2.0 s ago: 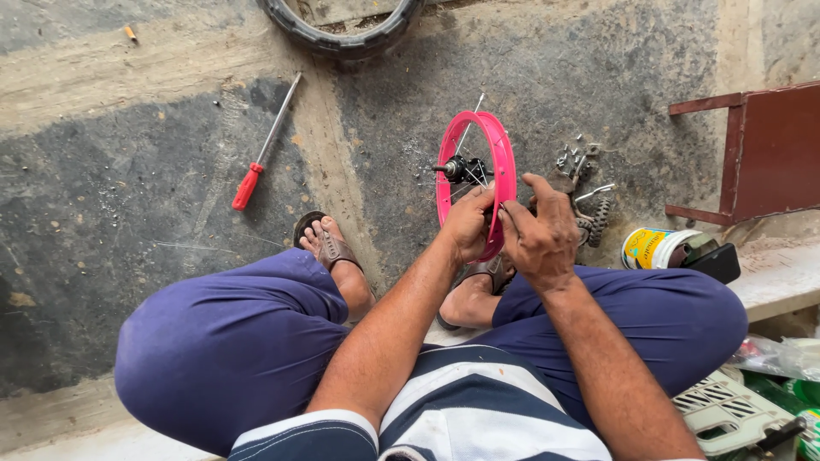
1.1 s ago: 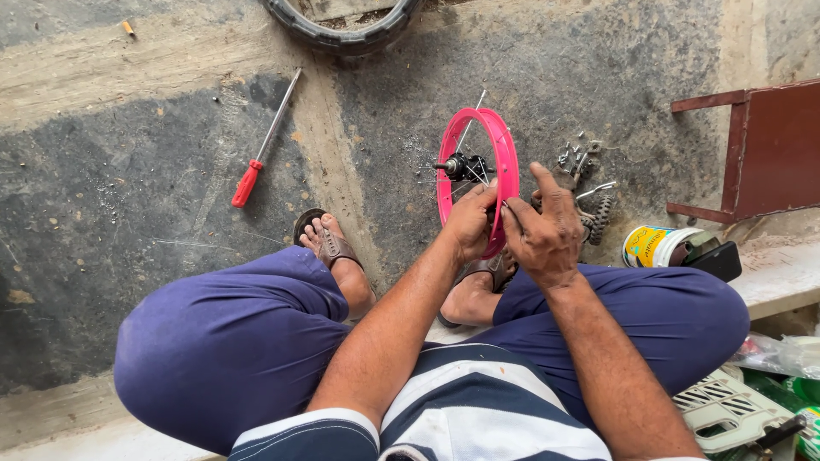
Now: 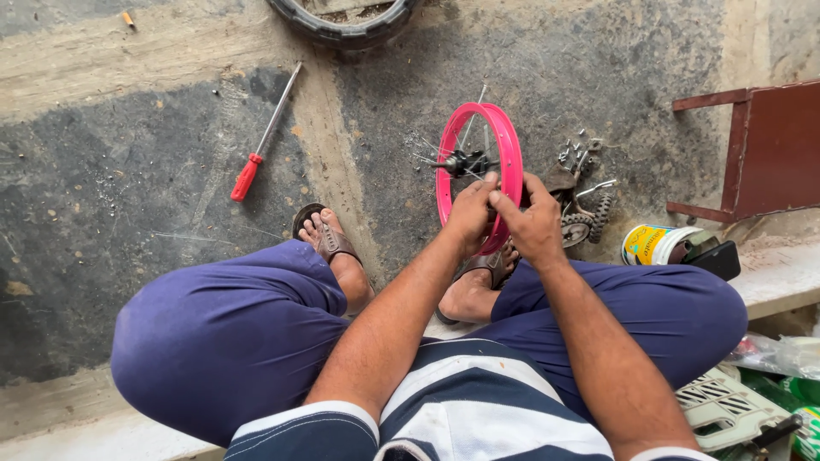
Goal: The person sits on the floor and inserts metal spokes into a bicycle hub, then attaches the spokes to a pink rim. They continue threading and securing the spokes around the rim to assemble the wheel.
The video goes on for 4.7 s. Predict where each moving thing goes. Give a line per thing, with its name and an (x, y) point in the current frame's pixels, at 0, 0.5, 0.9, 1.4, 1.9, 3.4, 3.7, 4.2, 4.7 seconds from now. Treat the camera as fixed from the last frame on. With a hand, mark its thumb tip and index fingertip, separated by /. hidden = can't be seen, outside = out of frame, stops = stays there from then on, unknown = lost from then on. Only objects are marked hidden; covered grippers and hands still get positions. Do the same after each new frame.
pink wheel rim with hub and spokes: (479, 177) (496, 171) (481, 163) (473, 149) (478, 147) (482, 139) (483, 142) (481, 149) (474, 150)
left hand: (489, 174)/(502, 188) (478, 203)/(462, 191) (460, 175)/(432, 160) (451, 163)/(432, 152) (443, 158)/(436, 152) (445, 154)/(434, 157) (480, 174)/(477, 185) (491, 193)/(485, 195) (488, 193)/(483, 197)
right hand: (496, 197)/(505, 178) (524, 173)/(530, 167) (517, 164)/(522, 157) (510, 146)/(519, 141) (512, 140)/(520, 135) (521, 129)/(527, 124) (520, 126)/(524, 122) (516, 117)/(516, 118) (514, 112)/(513, 115)

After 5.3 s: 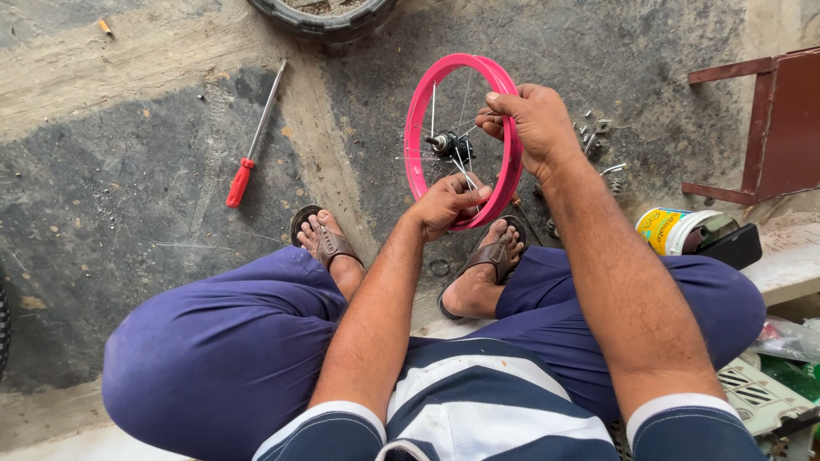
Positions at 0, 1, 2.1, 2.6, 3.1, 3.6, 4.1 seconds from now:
pink wheel rim with hub and spokes: (463, 142) (439, 159) (447, 150) stops
left hand: (486, 188)/(482, 192) (470, 176)/(483, 181) (481, 160)/(484, 171) (480, 160)/(485, 171) (481, 160)/(486, 171) (480, 159)/(488, 170) (474, 169)/(488, 167)
right hand: (493, 93)/(492, 99) (567, 126)/(566, 120) (497, 179)/(497, 168) (496, 185)/(496, 166) (497, 186)/(496, 166) (499, 184)/(500, 166) (489, 183)/(490, 160)

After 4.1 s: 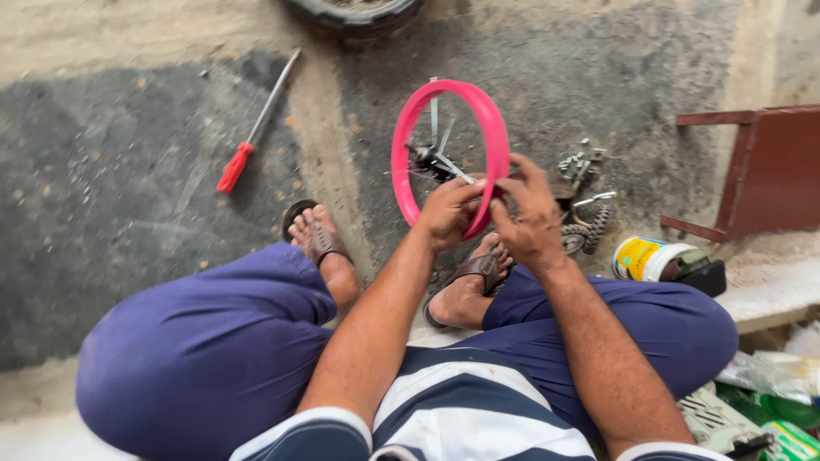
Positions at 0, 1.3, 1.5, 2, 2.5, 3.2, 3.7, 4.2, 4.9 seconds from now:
left hand: (476, 183)/(488, 182) (482, 188)/(497, 197) (484, 182)/(496, 195) (481, 189)/(491, 195) (485, 191)/(498, 200) (485, 172)/(484, 182) (485, 163)/(483, 175) (477, 174)/(481, 180) (485, 188)/(489, 197)
right hand: (493, 199)/(497, 176) (542, 115)/(550, 116) (538, 111)/(532, 121) (515, 128)/(511, 127) (433, 124)/(432, 117) (493, 157)/(475, 154) (519, 140)/(475, 164) (523, 130)/(501, 154) (525, 132)/(518, 118)

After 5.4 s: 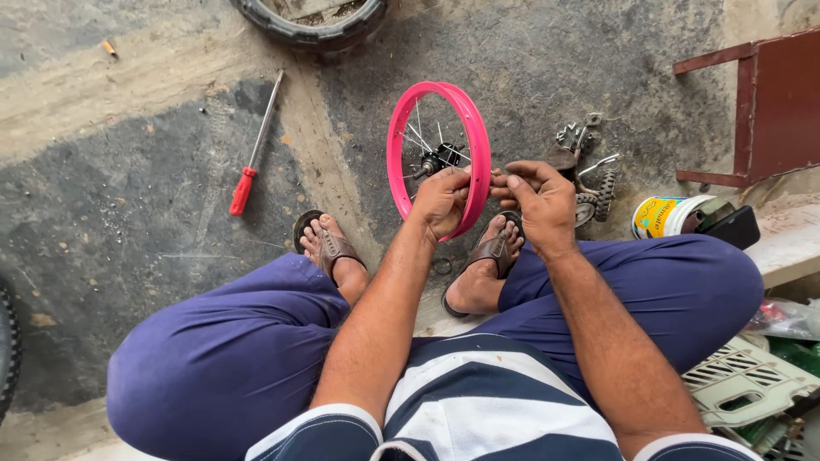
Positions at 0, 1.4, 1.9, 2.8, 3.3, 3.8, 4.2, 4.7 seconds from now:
left hand: (468, 169)/(482, 171) (471, 173)/(471, 177) (484, 162)/(485, 167) (476, 140)/(476, 149) (473, 138)/(480, 128) (469, 147)/(472, 138) (474, 152)/(480, 146) (475, 154)/(481, 152)
right hand: (515, 178)/(507, 173) (487, 186)/(487, 176) (489, 183)/(487, 166) (481, 166)/(482, 148) (480, 156)/(482, 140) (478, 168)/(477, 147) (486, 174)/(484, 154) (489, 175)/(486, 155)

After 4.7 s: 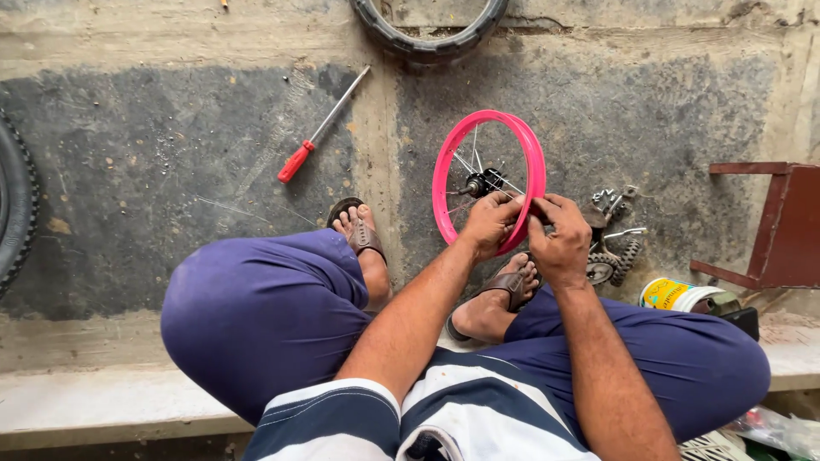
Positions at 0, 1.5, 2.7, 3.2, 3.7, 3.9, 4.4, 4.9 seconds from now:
pink wheel rim with hub and spokes: (488, 182) (489, 179) (488, 169) (499, 167) (494, 167) (495, 166) (504, 172) (496, 192)
left hand: (519, 195)/(523, 195) (522, 194)/(526, 196) (487, 200)/(481, 194) (485, 196)/(480, 192) (484, 199)/(476, 192) (489, 203)/(484, 200) (527, 213)/(524, 212) (523, 233)/(517, 224)
right hand: (533, 216)/(536, 197) (534, 209)/(552, 186) (516, 183)/(533, 161) (489, 184)/(489, 170) (476, 182)/(483, 166) (477, 183)/(487, 166) (574, 136)/(549, 148) (574, 168)/(556, 172)

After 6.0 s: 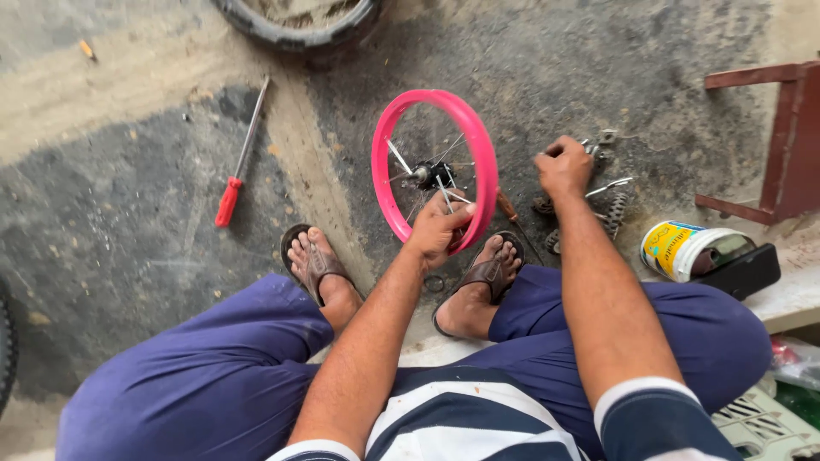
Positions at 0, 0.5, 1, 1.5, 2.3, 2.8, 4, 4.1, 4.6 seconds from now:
pink wheel rim with hub and spokes: (433, 172) (429, 168) (416, 174) (412, 178) (399, 188) (390, 196) (376, 197) (374, 191) (385, 190)
left hand: (472, 205)/(467, 199) (470, 194)/(461, 184) (463, 194)/(449, 183) (462, 192)/(437, 189) (445, 194)/(424, 185) (419, 201)/(402, 191) (410, 204)/(392, 190) (405, 198)/(392, 187) (419, 189)/(415, 182)
right hand: (540, 150)/(544, 148) (482, 154)/(483, 154) (477, 160)/(482, 159) (466, 165)/(470, 162) (439, 180)/(448, 183) (419, 185)/(438, 181) (417, 187)/(425, 188) (426, 182)/(427, 180) (442, 205)/(438, 196)

